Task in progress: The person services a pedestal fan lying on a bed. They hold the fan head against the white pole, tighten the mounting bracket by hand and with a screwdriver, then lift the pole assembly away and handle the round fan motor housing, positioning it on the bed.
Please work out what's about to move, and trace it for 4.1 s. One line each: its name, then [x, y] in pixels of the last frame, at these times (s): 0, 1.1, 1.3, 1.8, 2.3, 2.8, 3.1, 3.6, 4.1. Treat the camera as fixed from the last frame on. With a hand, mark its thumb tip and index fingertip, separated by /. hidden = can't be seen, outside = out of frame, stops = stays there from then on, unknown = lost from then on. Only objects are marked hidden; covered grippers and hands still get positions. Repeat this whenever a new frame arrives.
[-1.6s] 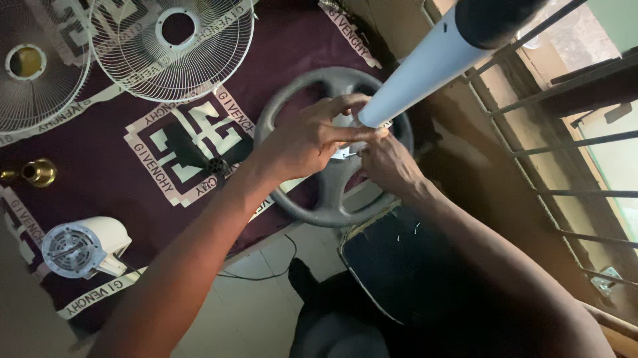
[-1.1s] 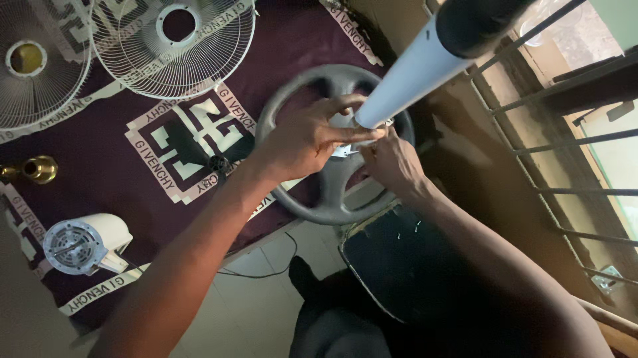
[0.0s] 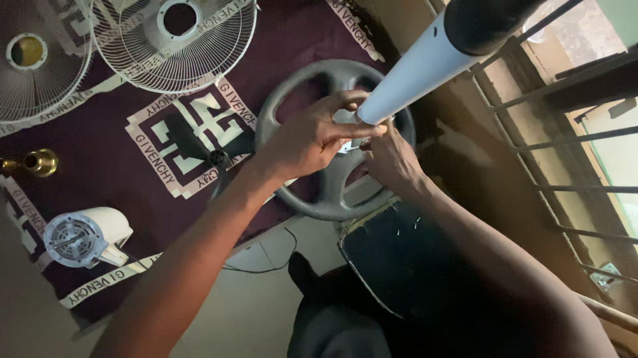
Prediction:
white fan pole with black collar: [429, 60] [415, 58] [420, 58] [420, 63] [422, 61] [422, 61] [421, 63] [413, 60] [415, 69]
right hand: [362, 156]/[365, 131] [360, 150]/[362, 132] [364, 153]/[368, 131] [364, 153]/[355, 122] [363, 163]/[368, 145] [369, 150]/[357, 128] [364, 160]/[362, 153] [364, 155]/[370, 128] [368, 149]/[369, 138]

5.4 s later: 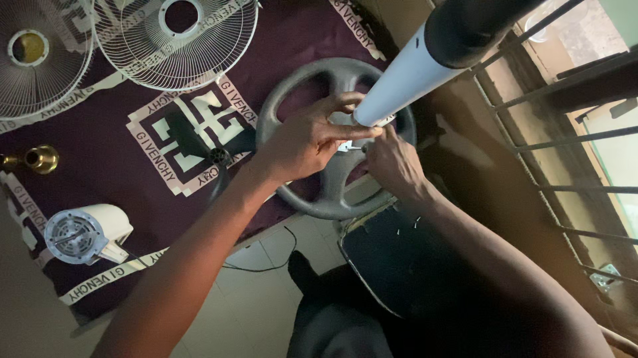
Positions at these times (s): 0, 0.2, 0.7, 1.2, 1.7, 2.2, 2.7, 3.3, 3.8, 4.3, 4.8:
white fan pole with black collar: [415, 72] [413, 77] [412, 78] [408, 69] [421, 65] [419, 63] [417, 70] [425, 64] [429, 59] [425, 63] [408, 80]
left hand: [350, 138]/[381, 133] [349, 138]/[380, 134] [349, 140]/[381, 136] [347, 137]/[378, 131] [349, 133]/[382, 130] [351, 133]/[383, 128] [352, 134]/[384, 132] [351, 133]/[384, 130] [349, 133]/[383, 129] [361, 139]/[375, 131] [364, 135]/[366, 90]
right hand: [367, 153]/[370, 134] [366, 160]/[360, 135] [370, 154]/[365, 136] [363, 156]/[368, 130] [362, 160]/[365, 131] [368, 153]/[373, 136] [363, 162]/[365, 142] [365, 159]/[372, 131] [359, 159]/[364, 124] [366, 157]/[368, 141] [362, 168]/[366, 136]

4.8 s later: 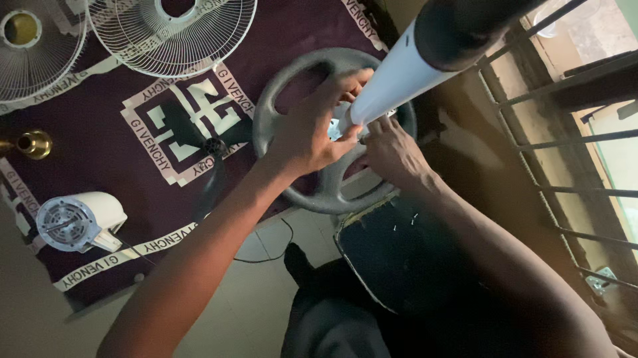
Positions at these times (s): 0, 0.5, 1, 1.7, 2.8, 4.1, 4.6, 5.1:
white fan pole with black collar: [407, 72] [407, 75] [418, 76] [417, 75] [383, 93] [239, 60] [287, 114] [360, 121]
screwdriver with red and black handle: [367, 141] [367, 142] [368, 139] [367, 137] [370, 141] [395, 204] [416, 229] [416, 235]
left hand: [359, 129]/[362, 81] [360, 127]/[368, 91] [363, 128]/[372, 91] [361, 129]/[370, 91] [356, 131]/[361, 98] [348, 169]/[338, 128] [372, 193]/[365, 158] [403, 194]/[397, 173]
right hand: [358, 163]/[364, 130] [368, 151]/[367, 130] [365, 147]/[361, 128] [352, 156]/[352, 120] [368, 151]/[368, 124] [377, 200]/[386, 185] [385, 214]/[391, 210] [391, 232]/[386, 222]

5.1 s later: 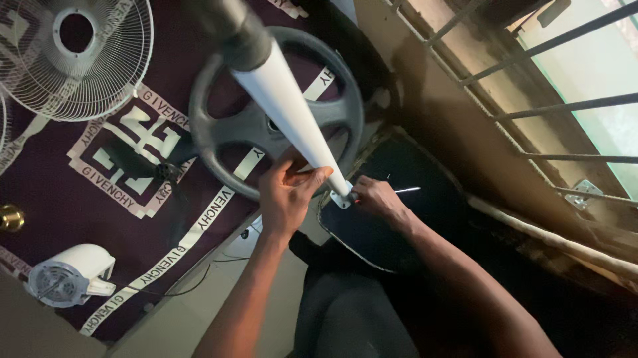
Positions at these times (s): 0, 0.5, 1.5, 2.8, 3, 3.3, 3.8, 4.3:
white fan pole with black collar: [279, 99] [302, 81] [305, 87] [289, 108] [296, 113] [281, 116] [234, 182] [240, 238]
screwdriver with red and black handle: [384, 194] [391, 214] [395, 220] [368, 208] [379, 189] [398, 201] [411, 214] [432, 246]
left hand: [327, 170]/[318, 149] [345, 160]/[336, 140] [347, 156]/[335, 144] [309, 134]/[304, 113] [307, 133]/[304, 116] [313, 149]/[298, 127] [322, 211]/[292, 188] [331, 254]/[309, 232]
right hand: [358, 199]/[352, 190] [368, 218]/[365, 212] [372, 226]/[367, 221] [351, 209]/[349, 195] [359, 183]/[361, 177] [380, 182]/[384, 178] [403, 181]/[400, 195] [421, 212]/[424, 203]

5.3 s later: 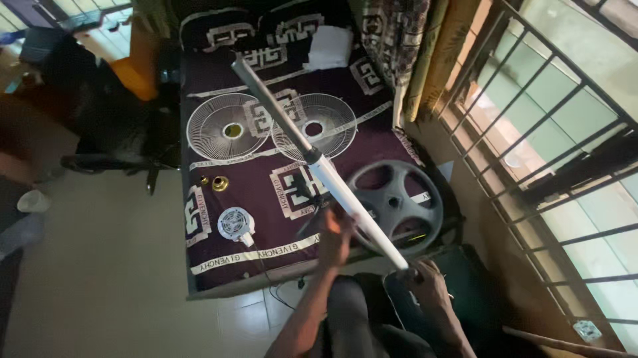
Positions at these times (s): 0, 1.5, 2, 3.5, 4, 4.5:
white fan pole with black collar: [329, 179] [356, 290] [388, 320] outside outside outside
screwdriver with red and black handle: [427, 282] [496, 314] [491, 339] hidden hidden hidden
left hand: [353, 217]/[345, 202] [307, 288]/[306, 285] [303, 312]/[312, 307] outside outside [361, 302]/[364, 291]
right hand: [403, 276]/[408, 265] [469, 293]/[469, 282] [485, 327]/[487, 313] outside outside outside

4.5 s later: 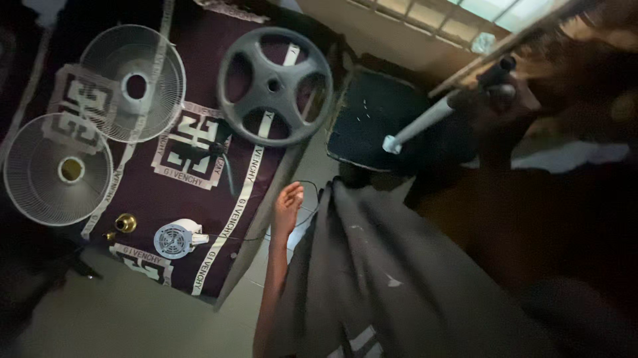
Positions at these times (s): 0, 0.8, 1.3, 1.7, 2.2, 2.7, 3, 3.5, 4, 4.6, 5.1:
white fan pole with black collar: [439, 111] [468, 260] [460, 327] [463, 317] [465, 296] [468, 291] [493, 304] [495, 296] [495, 296] hidden hidden
screwdriver with red and black handle: hidden [528, 338] hidden hidden hidden hidden outside outside [402, 251] [285, 217] [253, 220]
left hand: [304, 189]/[301, 177] [424, 217]/[423, 222] [496, 327]/[503, 311] [535, 346]/[538, 330] [497, 318]/[497, 302] [429, 303]/[429, 295] [471, 325]/[463, 316] [457, 313]/[464, 294] [321, 261]/[326, 238] [248, 233]/[253, 223] [232, 249]/[236, 239]
right hand: [498, 100]/[506, 91] [585, 335]/[586, 334] outside outside [471, 348]/[465, 356] [465, 347]/[464, 355] [506, 353]/[496, 352] outside [442, 255]/[422, 239] [295, 221]/[294, 208] [255, 203]/[263, 206]

